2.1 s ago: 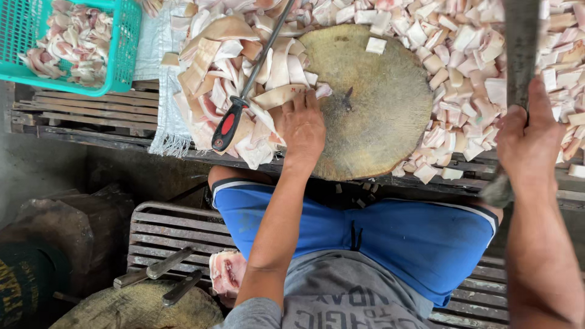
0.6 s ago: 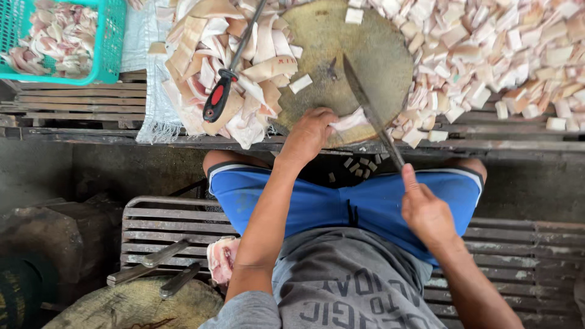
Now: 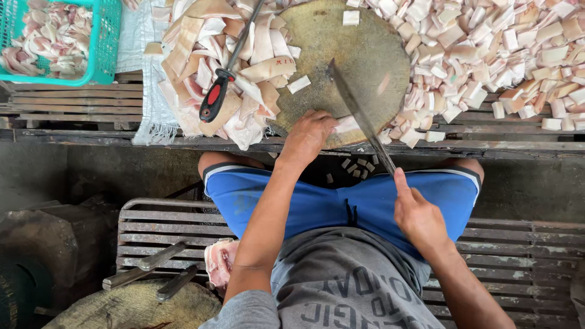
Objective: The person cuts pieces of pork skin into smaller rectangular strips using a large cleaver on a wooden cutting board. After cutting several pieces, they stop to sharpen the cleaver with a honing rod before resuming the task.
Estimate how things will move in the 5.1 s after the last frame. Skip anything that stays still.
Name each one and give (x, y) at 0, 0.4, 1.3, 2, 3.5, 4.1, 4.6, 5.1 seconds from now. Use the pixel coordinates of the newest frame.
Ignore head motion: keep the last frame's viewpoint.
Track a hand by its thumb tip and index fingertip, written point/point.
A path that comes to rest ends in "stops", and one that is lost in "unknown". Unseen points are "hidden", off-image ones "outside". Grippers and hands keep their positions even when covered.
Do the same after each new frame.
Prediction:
large cleaver: (367, 128) (467, 111) (355, 156) (413, 130) (407, 112) (408, 110) (450, 107) (382, 131)
pork skin strip with red stamp: (269, 69) (269, 69) (267, 70) (330, 88) (352, 127) (355, 125) (353, 128) (352, 128)
left hand: (333, 131)/(335, 127) (330, 129)/(332, 126) (294, 103)/(293, 96) (323, 92)/(326, 80) (338, 134)/(337, 128) (344, 127)/(342, 122) (347, 136)/(335, 128) (318, 113)/(313, 110)
right hand: (400, 201)/(401, 171) (453, 202)/(478, 182) (394, 211)/(394, 183) (424, 186)/(433, 159) (417, 189)/(432, 170) (416, 184)/(431, 161) (437, 192)/(461, 171) (411, 203)/(418, 174)

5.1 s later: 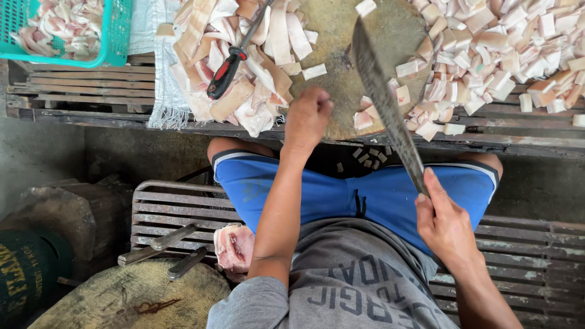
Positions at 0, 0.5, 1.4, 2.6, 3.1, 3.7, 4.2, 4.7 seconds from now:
large cleaver: (395, 123) (421, 96) (443, 120) (402, 116) (385, 127) (382, 122) (373, 128) (398, 155)
white pork skin strip: hidden (292, 21) (384, 121) (369, 131) (373, 133) (369, 131) (371, 123) (371, 123)
left hand: (328, 103)/(323, 99) (289, 49)/(275, 8) (360, 132)/(363, 121) (348, 131)/(346, 122) (358, 126)/(354, 119) (353, 127)/(351, 122) (338, 120)/(332, 113) (316, 45)/(297, 41)
right hand: (422, 199)/(430, 169) (442, 157)/(448, 131) (454, 185)/(470, 155) (429, 191)/(434, 160) (417, 198)/(420, 165) (415, 201)/(417, 170) (412, 197)/(414, 166) (436, 213)/(436, 183)

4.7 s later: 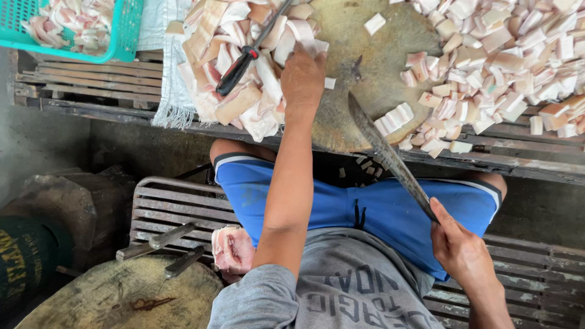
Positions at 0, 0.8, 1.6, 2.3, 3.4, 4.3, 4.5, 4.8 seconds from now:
large cleaver: (399, 166) (434, 117) (412, 120) (393, 130) (382, 131) (441, 116) (371, 137) (379, 154)
long pale pork skin strip: (304, 38) (335, 46) (359, 128) (353, 131) (356, 131) (357, 127) (348, 135) (348, 129)
left hand: (320, 52)/(301, 47) (336, 57)/(336, 54) (329, 152)/(331, 128) (333, 141)/(332, 128) (340, 136)/(336, 129) (354, 140)/(342, 128) (335, 138)/(322, 128) (316, 91)/(308, 85)
right hand: (434, 227)/(435, 197) (449, 176)/(458, 149) (437, 197)/(448, 173) (421, 201)/(423, 171) (413, 205)/(415, 175) (430, 205)/(449, 187) (408, 205)/(413, 175) (409, 219)/(416, 191)

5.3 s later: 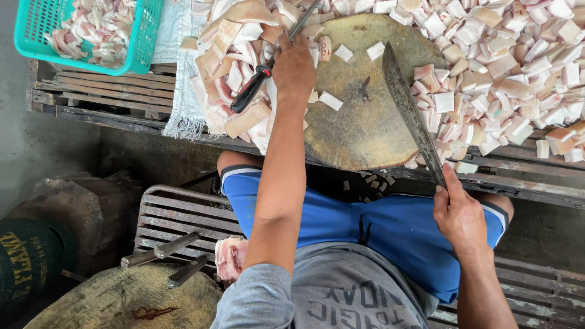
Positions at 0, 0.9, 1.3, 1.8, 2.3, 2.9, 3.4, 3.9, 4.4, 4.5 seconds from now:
large cleaver: (417, 126) (435, 160) (450, 159) (401, 152) (397, 158) (400, 155) (496, 150) (416, 151) (392, 161) (409, 136)
left hand: (301, 56)/(297, 39) (364, 160)/(367, 145) (362, 162)/(364, 143) (364, 169)/(364, 148) (370, 160)/(364, 152) (371, 162)/(366, 157) (371, 164)/(364, 158) (365, 165)/(357, 157) (350, 125)/(350, 118) (348, 113)/(349, 104)
right hand: (440, 190)/(447, 165) (442, 225)/(456, 198) (461, 237)/(480, 209) (426, 227)/(430, 198) (426, 228)/(432, 204) (426, 230)/(437, 204) (453, 242)/(480, 227) (434, 232)/(445, 203) (436, 213)/(436, 188) (448, 197)/(448, 174)

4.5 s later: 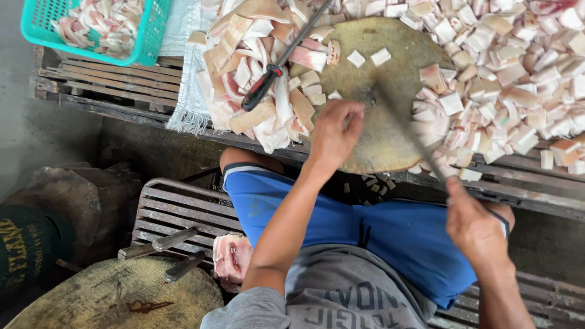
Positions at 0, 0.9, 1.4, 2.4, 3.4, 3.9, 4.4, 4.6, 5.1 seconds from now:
large cleaver: (416, 142) (449, 85) (442, 78) (458, 77) (454, 82) (460, 80) stops
honing rod with red and black handle: (288, 53) (288, 53) (288, 53) (288, 53) (293, 32) (296, 30) (297, 2) stops
long pink-streaked pork skin strip: hidden hidden outside (311, 84) stops
pork skin strip with red meat: hidden hidden hidden outside outside outside outside (328, 58) (326, 71)
left hand: (357, 115)/(359, 106) outside outside outside outside outside outside (345, 31)/(343, 15) outside
right hand: (451, 203)/(452, 180) (454, 145)/(466, 126) (445, 132)/(457, 108) (452, 135)/(469, 110) (449, 138)/(467, 110) (451, 135)/(469, 110) (452, 134)/(469, 108) (450, 132)/(462, 107) (450, 135)/(464, 111)

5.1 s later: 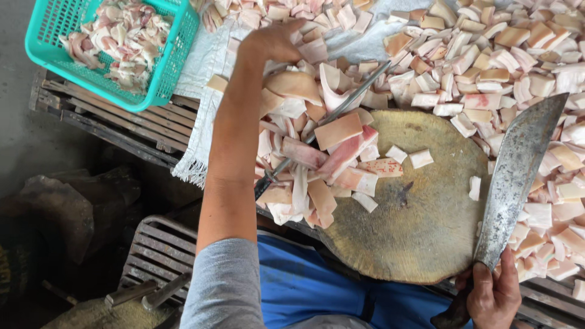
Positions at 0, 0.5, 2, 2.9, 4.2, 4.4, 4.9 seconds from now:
large cleaver: (505, 201) (507, 200) (522, 247) (486, 300) (370, 297) (291, 286) outside
honing rod with red and black handle: (318, 131) (318, 131) (315, 159) (244, 253) outside outside outside
long broad pork skin strip: (311, 50) (323, 48) (346, 221) stops
left hand: (302, 67)/(301, 17) (316, 69)/(316, 37) (272, 204)/(258, 195) (200, 274)/(184, 268) outside outside outside
right hand: (481, 265)/(503, 241) (481, 259)/(501, 236) outside outside outside outside outside

